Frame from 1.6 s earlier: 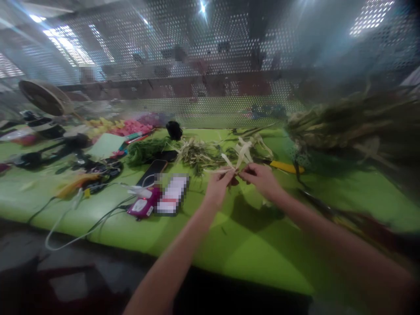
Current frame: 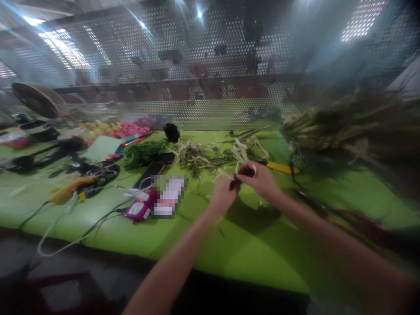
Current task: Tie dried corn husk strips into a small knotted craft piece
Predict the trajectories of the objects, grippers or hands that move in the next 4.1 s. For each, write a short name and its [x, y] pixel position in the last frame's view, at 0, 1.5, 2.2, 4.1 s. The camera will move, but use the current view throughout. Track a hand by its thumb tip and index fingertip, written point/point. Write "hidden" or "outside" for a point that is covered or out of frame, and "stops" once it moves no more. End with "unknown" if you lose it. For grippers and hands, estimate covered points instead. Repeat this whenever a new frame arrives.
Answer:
left hand: [238, 182]/[240, 186] [239, 182]/[242, 184] [235, 175]/[235, 180] [232, 174]/[230, 179]
right hand: [238, 176]/[239, 175] [241, 170]/[245, 167] [240, 171]/[243, 170] [205, 202]/[203, 197]

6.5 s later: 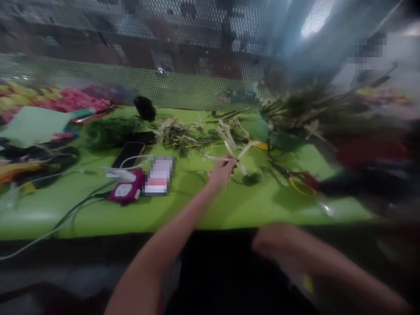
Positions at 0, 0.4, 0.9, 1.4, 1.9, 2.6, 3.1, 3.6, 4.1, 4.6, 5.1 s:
knotted corn husk strips: [236, 160] [232, 152] [240, 146] [235, 148] [235, 152] [239, 147] [232, 147] [235, 150] [240, 148] [235, 148] [234, 150]
left hand: [236, 159]/[237, 162] [233, 155]/[232, 158] [242, 148]/[241, 151] [235, 146]/[234, 150] [234, 159]/[237, 159] [238, 152]/[237, 149] [235, 146]/[231, 150] [238, 151]/[235, 156] [242, 154]/[242, 157] [232, 149]/[231, 153] [232, 151]/[230, 157]

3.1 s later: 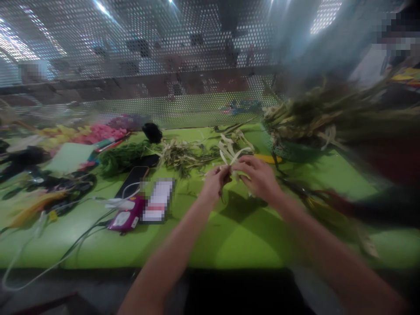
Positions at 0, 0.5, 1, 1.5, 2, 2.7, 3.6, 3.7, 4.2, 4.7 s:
knotted corn husk strips: [230, 166] [233, 170] [239, 168] [234, 168] [233, 171] [238, 168] [238, 169] [239, 169] [234, 174] [234, 174]
left hand: [232, 166]/[230, 169] [237, 171]/[235, 176] [242, 174]/[243, 177] [231, 169]/[230, 173] [232, 171]/[229, 177] [240, 174]/[240, 178] [237, 172]/[238, 177] [238, 173]/[238, 178] [238, 179]/[237, 183] [238, 180]/[235, 184]
right hand: [242, 173]/[232, 168] [236, 176]/[234, 176] [242, 167]/[242, 169] [239, 170]/[241, 171] [236, 175]/[234, 174] [239, 169]/[239, 168] [241, 166]/[240, 164] [243, 164]/[241, 163] [238, 175]/[236, 175] [239, 174]/[237, 175]

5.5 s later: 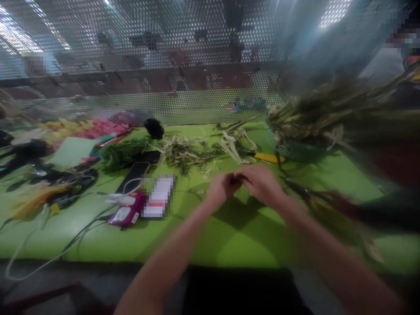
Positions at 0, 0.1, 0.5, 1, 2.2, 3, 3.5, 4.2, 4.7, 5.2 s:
knotted corn husk strips: [235, 176] [235, 176] [236, 172] [237, 175] [231, 169] [234, 166] stops
left hand: [239, 182]/[237, 186] [240, 181]/[238, 185] [241, 176]/[239, 183] [244, 180]/[239, 186] [235, 168]/[237, 169] [234, 167]/[235, 167] [230, 165]/[233, 168] [230, 165]/[232, 172] stops
right hand: [241, 177]/[236, 178] [240, 177]/[235, 175] [243, 170]/[240, 169] [242, 176]/[240, 176] [236, 177]/[231, 174] [236, 176]/[237, 176] [236, 179]/[236, 180] [236, 182]/[234, 183] [239, 170]/[242, 173] [244, 168]/[243, 172]

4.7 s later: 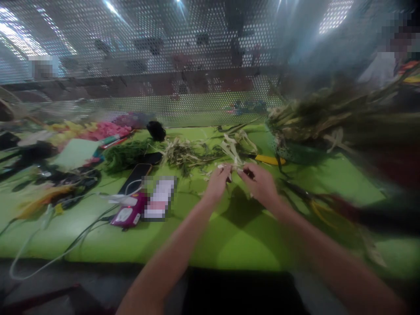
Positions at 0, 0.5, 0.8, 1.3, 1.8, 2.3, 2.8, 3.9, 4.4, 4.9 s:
knotted corn husk strips: [234, 168] [235, 167] [242, 172] [238, 176] [246, 178] [242, 171] [238, 170] [241, 171] [243, 173] [243, 175]
left hand: [230, 165]/[232, 174] [231, 165]/[231, 175] [241, 172]/[240, 182] [245, 182]/[246, 188] [254, 191]/[259, 195] [239, 170]/[247, 183] [237, 168]/[240, 175] [241, 171]/[241, 177] [246, 174]/[246, 179] [251, 183]/[253, 187]
right hand: [239, 172]/[243, 175] [244, 170]/[244, 174] [244, 168]/[247, 170] [241, 174]/[240, 169] [242, 170]/[244, 171] [243, 168]/[249, 170] [250, 161]/[250, 170] [241, 171]/[246, 173] [247, 167]/[251, 169] [242, 173]/[242, 174]

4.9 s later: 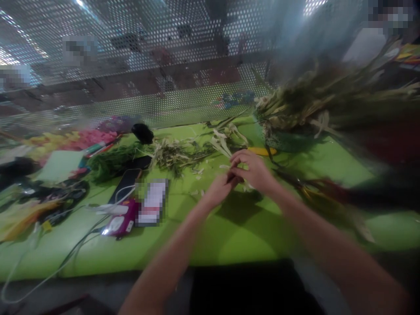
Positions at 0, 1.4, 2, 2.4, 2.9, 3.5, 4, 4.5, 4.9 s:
knotted corn husk strips: [232, 170] [222, 165] [224, 163] [219, 164] [223, 165] [224, 165] [226, 165] [221, 166] [227, 166]
left hand: [241, 178]/[244, 181] [222, 162]/[224, 164] [223, 162]/[226, 166] [223, 163]/[222, 173] [221, 161]/[225, 166] [224, 163]/[224, 173] [229, 168]/[228, 173] [224, 164]/[224, 165] [227, 165]/[230, 166]

